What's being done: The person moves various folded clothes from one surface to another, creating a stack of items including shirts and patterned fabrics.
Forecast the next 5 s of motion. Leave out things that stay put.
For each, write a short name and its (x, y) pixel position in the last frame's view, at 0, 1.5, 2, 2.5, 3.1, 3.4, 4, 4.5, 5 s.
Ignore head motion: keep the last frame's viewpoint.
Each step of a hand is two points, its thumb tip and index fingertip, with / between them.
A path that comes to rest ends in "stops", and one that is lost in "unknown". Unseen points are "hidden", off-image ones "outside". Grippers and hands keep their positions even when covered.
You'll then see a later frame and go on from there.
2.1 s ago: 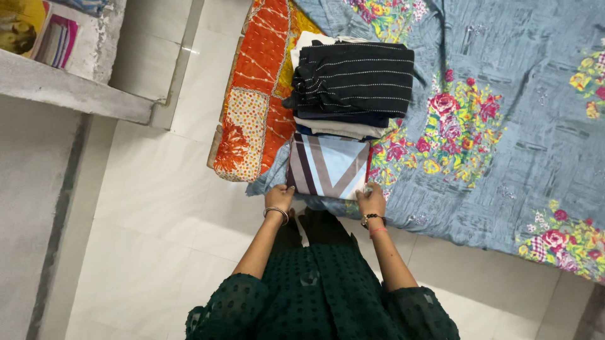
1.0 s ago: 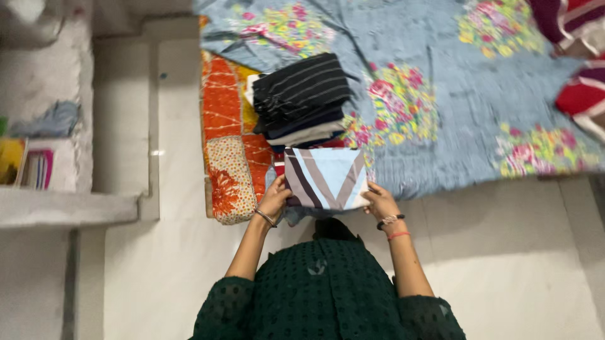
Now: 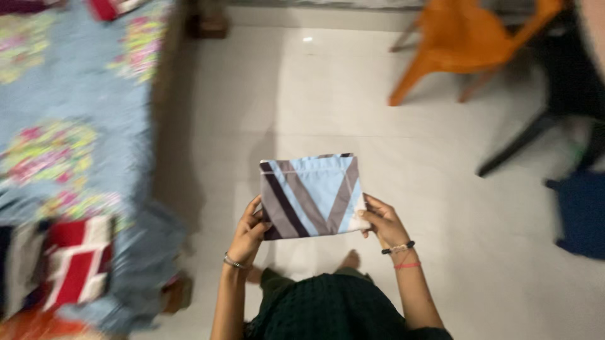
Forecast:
folded light blue cloth with grey stripes: (313, 196) outside outside outside outside outside outside hidden hidden
left hand: (267, 228)/(263, 196) (557, 96)/(574, 82) outside outside outside outside (592, 45)/(581, 13) (498, 88)/(470, 70) (427, 157)/(393, 156)
right hand: (361, 214)/(357, 196) outside outside outside outside outside (596, 39)/outside (498, 86)/(488, 57) (428, 156)/(404, 132)

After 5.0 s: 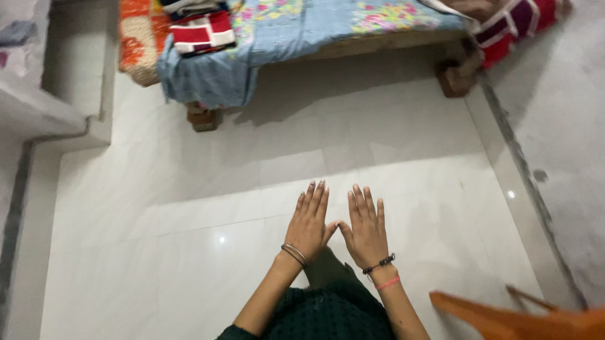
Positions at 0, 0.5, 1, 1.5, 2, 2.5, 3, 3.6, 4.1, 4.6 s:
folded red and white patterned cloth: (202, 33) (202, 33) (202, 33) (202, 33) (176, 89) (177, 91) (177, 87) (215, 107) (296, 203) outside
left hand: (339, 225)/(325, 190) (266, 173)/(247, 144) (198, 114)/(181, 89) (173, 98)/(155, 85) (146, 106)/(151, 110) (156, 101)/(148, 106) (139, 98)/(146, 91) (177, 117)/(193, 102) (266, 183)/(294, 175) (331, 268)/(362, 282)
right hand: (339, 223)/(351, 194) (265, 174)/(269, 145) (197, 112)/(198, 85) (171, 92)/(172, 72) (206, 103)/(215, 95) (202, 98)/(205, 101) (212, 94)/(213, 83) (248, 135)/(263, 122) (309, 262)/(334, 258) outside

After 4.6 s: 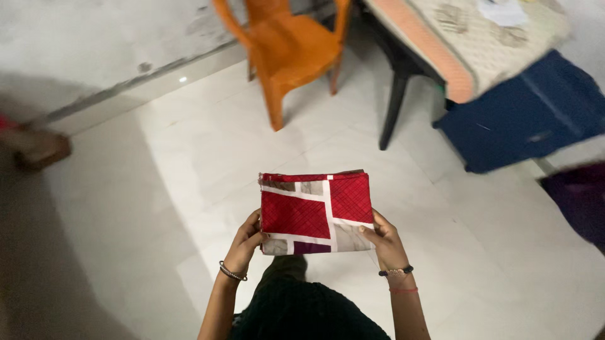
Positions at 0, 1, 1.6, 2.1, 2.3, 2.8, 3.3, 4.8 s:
folded red and white patterned cloth: (316, 212) (406, 62) outside outside outside outside outside hidden
left hand: (264, 238)/(270, 207) (350, 97)/(361, 85) (397, 14)/(408, 7) outside outside outside (402, 2)/outside (269, 245)/(234, 267)
right hand: (360, 228)/(361, 204) (425, 118)/(433, 107) (462, 50)/(474, 39) (516, 1)/outside (518, 7)/outside outside outside (266, 251)/(229, 247)

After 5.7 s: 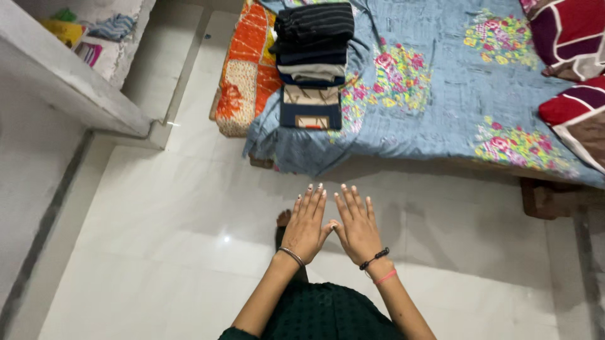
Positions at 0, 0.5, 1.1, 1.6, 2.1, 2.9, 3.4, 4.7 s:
folded navy and beige patterned cloth: (311, 108) (311, 108) (280, 135) (276, 137) (275, 143) (310, 155) (388, 256) outside
left hand: (334, 226)/(323, 193) (276, 158)/(263, 137) (255, 151)/(246, 150) (256, 146)/(243, 140) (255, 150)/(256, 138) (274, 163)/(285, 140) (349, 231)/(382, 220) outside
right hand: (332, 223)/(337, 195) (284, 157)/(291, 138) (303, 148)/(310, 149) (298, 145)/(301, 149) (299, 156)/(300, 159) (342, 177)/(345, 170) (398, 313)/(411, 308) outside

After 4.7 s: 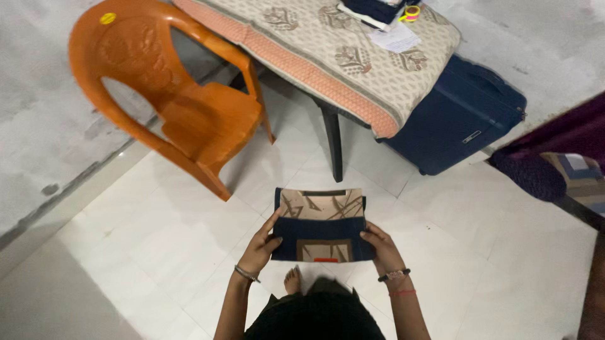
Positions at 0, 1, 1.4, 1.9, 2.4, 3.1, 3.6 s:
folded navy and beige patterned cloth: (321, 225) (342, 78) (353, 28) (364, 23) outside outside hidden
left hand: (279, 242)/(280, 208) (307, 84)/(313, 60) (320, 27)/(330, 4) (333, 21)/(344, 1) (322, 35)/(322, 21) (276, 108)/(253, 95) (246, 206)/(212, 213)
right hand: (363, 233)/(357, 221) (373, 100)/(374, 94) (378, 56)/(383, 50) (385, 45)/(393, 41) (326, 37)/(336, 17) (273, 112)/(262, 89) (243, 212)/(213, 198)

